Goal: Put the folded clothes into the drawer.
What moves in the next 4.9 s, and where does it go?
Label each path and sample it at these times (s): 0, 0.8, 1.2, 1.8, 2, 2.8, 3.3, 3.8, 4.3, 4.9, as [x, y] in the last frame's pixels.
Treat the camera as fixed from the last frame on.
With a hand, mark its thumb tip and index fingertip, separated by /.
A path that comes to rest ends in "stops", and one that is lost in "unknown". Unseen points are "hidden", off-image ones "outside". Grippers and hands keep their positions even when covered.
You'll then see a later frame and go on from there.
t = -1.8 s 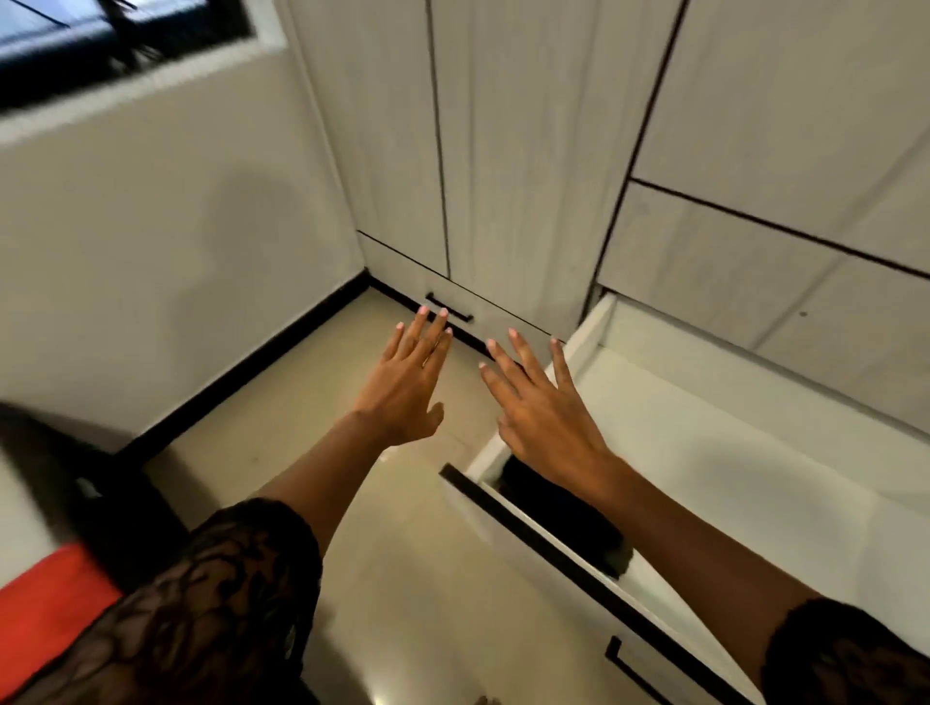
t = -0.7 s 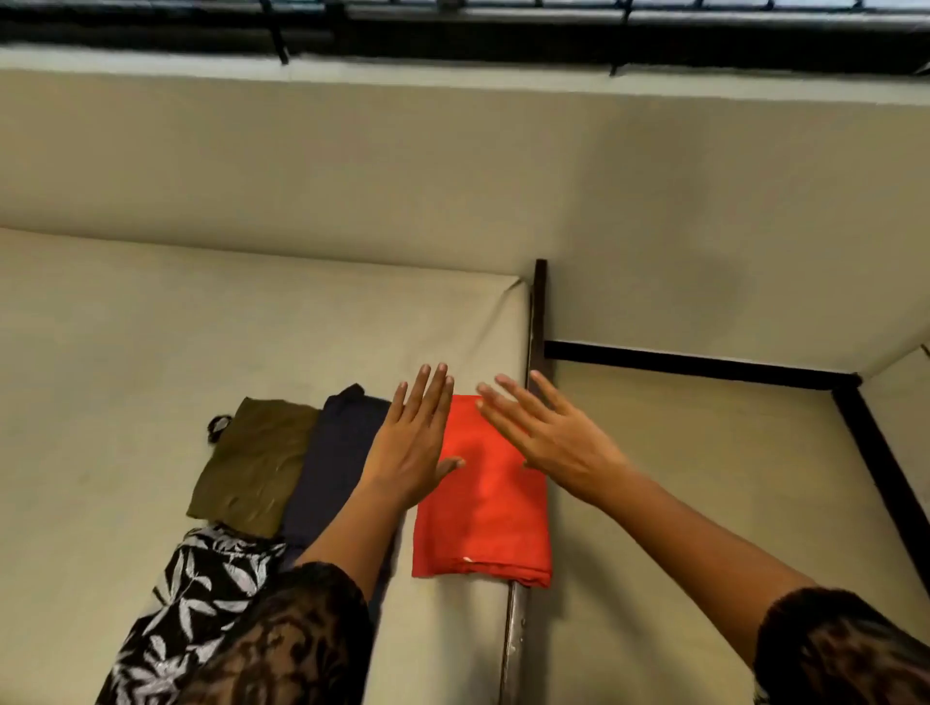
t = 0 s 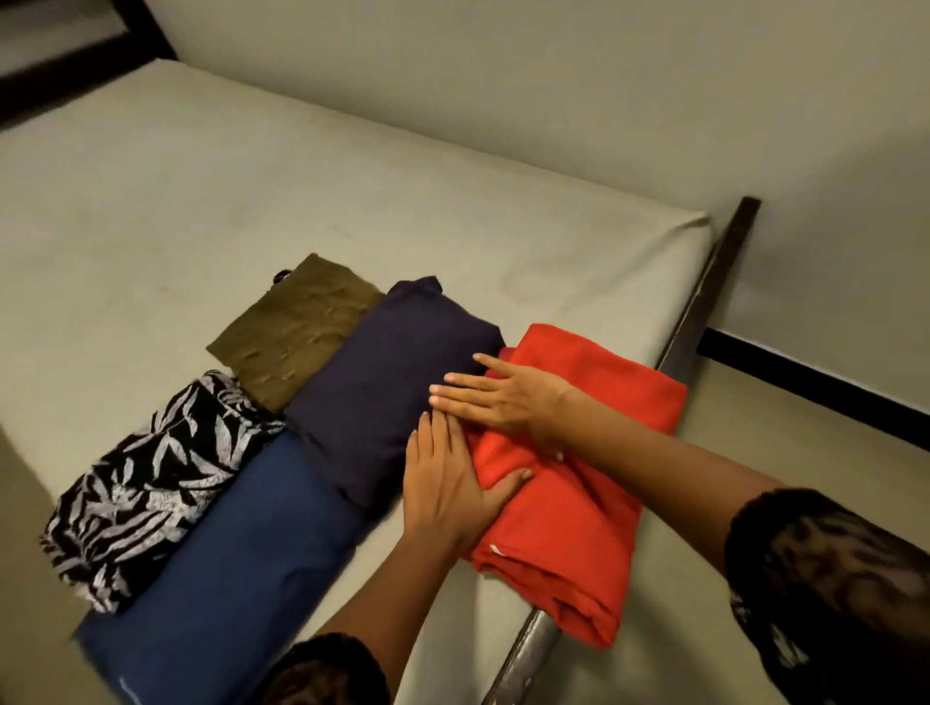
folded red clothes: [559, 477] [598, 476] [856, 250] hidden hidden hidden hidden hidden hidden hidden
left hand: [524, 454]/[447, 428] [582, 469]/[545, 417] outside/[793, 181] unknown
right hand: [531, 432]/[437, 391] [586, 413]/[585, 407] [915, 248]/[897, 213] unknown

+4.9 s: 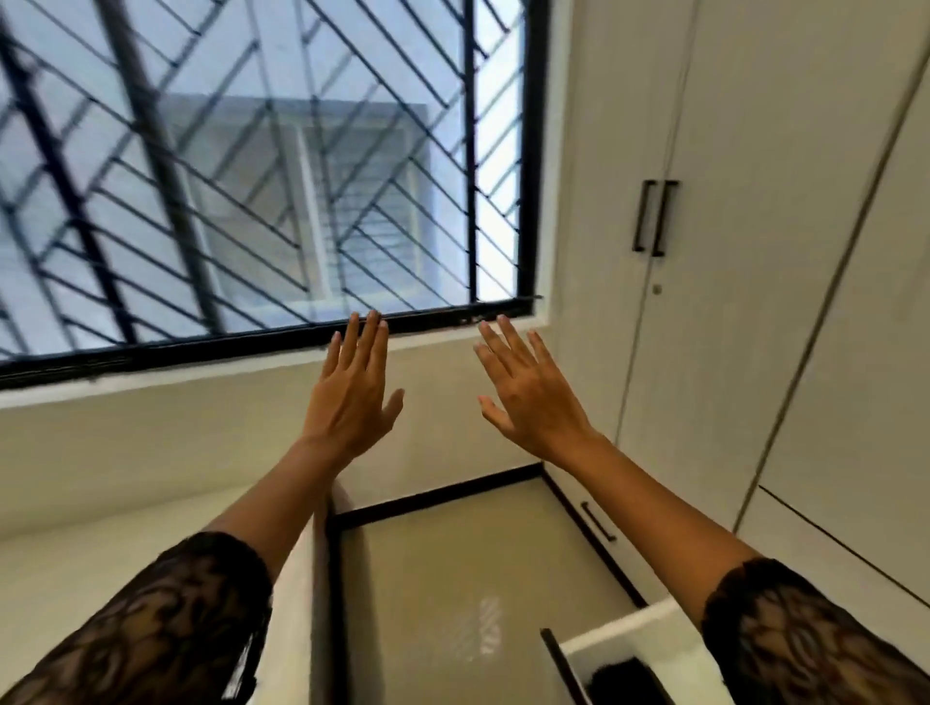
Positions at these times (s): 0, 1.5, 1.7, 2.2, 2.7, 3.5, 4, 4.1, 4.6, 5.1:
folded dark navy-purple garment: [168, 648] [168, 648] [168, 648] [168, 652] [165, 548] [502, 323] [889, 502] [900, 537] [822, 665] outside
left hand: [396, 396]/[379, 327] [204, 647]/[140, 637] [231, 679]/[174, 665] [171, 675]/[165, 687] [153, 622]/[141, 572] [463, 364]/[489, 324] [785, 519]/[851, 482] [799, 550]/[871, 514] [755, 657]/[819, 647] [700, 688]/[764, 703]
right hand: [487, 406]/[489, 347] [212, 619]/[153, 621] [220, 649]/[174, 647] [179, 657]/[160, 657] [186, 555]/[155, 546] [526, 356]/[504, 317] [918, 547]/[894, 482] [914, 606]/[912, 523] outside/[847, 669] outside

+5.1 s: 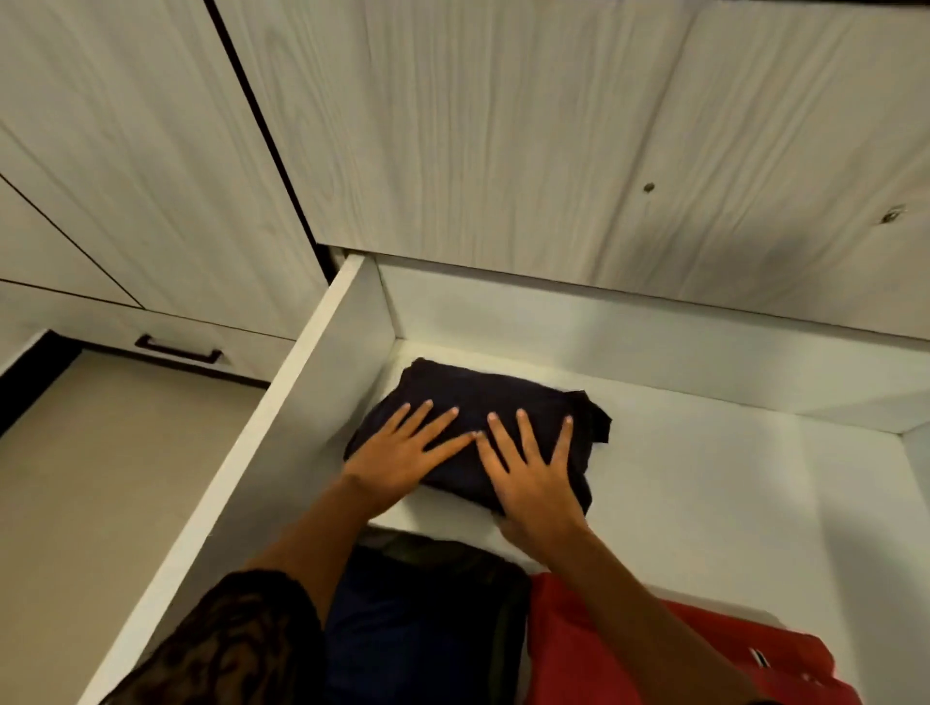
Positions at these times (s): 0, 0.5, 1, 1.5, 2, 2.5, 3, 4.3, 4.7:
left hand: [405, 466]/[476, 416] [403, 479]/[429, 408] unknown
right hand: [501, 513]/[491, 435] [454, 496]/[476, 428] unknown

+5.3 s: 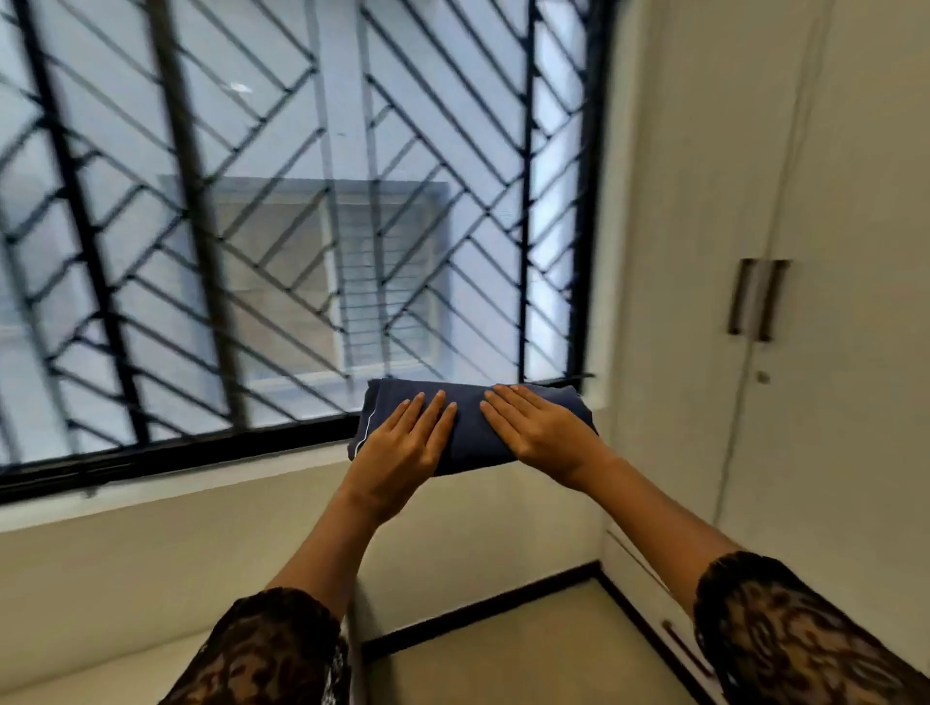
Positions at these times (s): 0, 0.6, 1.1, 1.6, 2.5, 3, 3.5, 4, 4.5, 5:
folded blue garment with white piping: [468, 426] outside outside outside outside outside outside stops
left hand: [403, 451]/[433, 412] outside outside outside outside outside outside outside [524, 598]/[483, 477] outside
right hand: [528, 429]/[496, 401] outside unknown

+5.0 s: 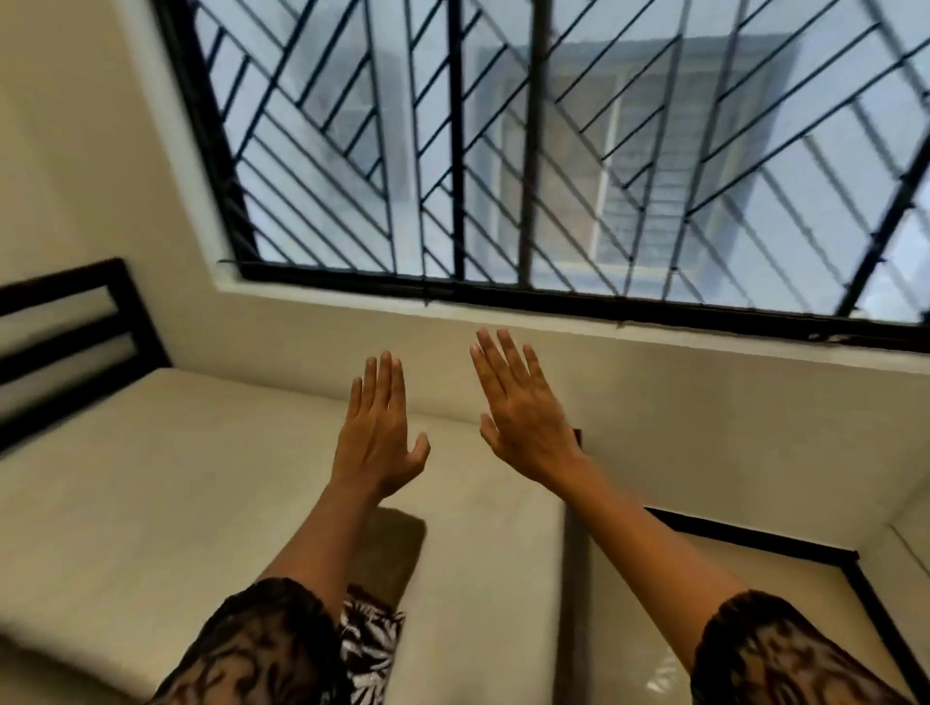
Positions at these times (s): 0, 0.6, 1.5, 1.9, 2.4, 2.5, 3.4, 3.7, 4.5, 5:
folded black and white leaf-print garment: [369, 647] [369, 647] [334, 664] [324, 623] [377, 430] [426, 406] hidden hidden hidden hidden
left hand: [426, 428]/[389, 355] [378, 564]/[321, 527] outside/[323, 692] [288, 697]/[288, 638] [329, 470]/[346, 415] [376, 429]/[398, 378] unknown
right hand: [495, 416]/[481, 344] [407, 532]/[364, 513] [358, 651]/[336, 656] [369, 607]/[330, 596] [414, 425]/[381, 395] [463, 393]/[433, 361] unknown

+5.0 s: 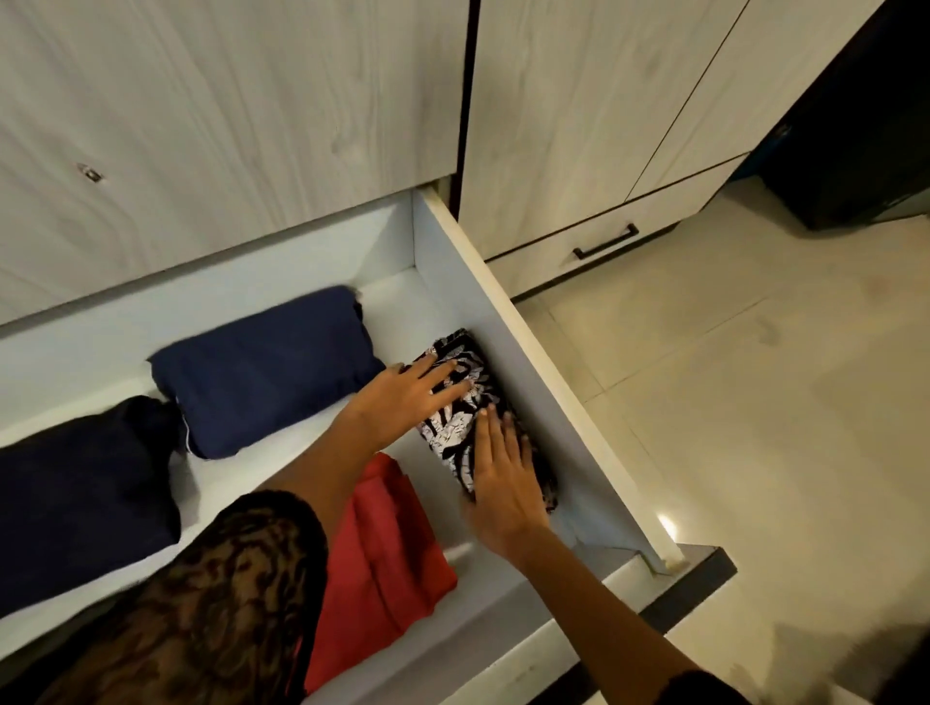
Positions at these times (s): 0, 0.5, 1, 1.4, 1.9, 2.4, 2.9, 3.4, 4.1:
folded blue garment with white piping: [266, 371] [266, 371] [266, 371] [266, 371] [266, 371] [250, 408] [227, 457] [227, 457] hidden
folded black and white leaf-print garment: [472, 422] [453, 443] [475, 485] [473, 491] [458, 491] [458, 491] [458, 491] [458, 491] hidden
left hand: [398, 408]/[463, 380] [424, 401]/[469, 360] [501, 465]/[507, 411] [494, 455]/[486, 400] [279, 434]/[289, 368] [246, 445]/[253, 410] [227, 449]/[184, 400] unknown
right hand: [457, 475]/[486, 402] [453, 474]/[474, 412] [465, 546]/[500, 463] [451, 543]/[498, 461] [364, 399]/[335, 343] [351, 439]/[298, 405] [300, 442]/[273, 378] unknown

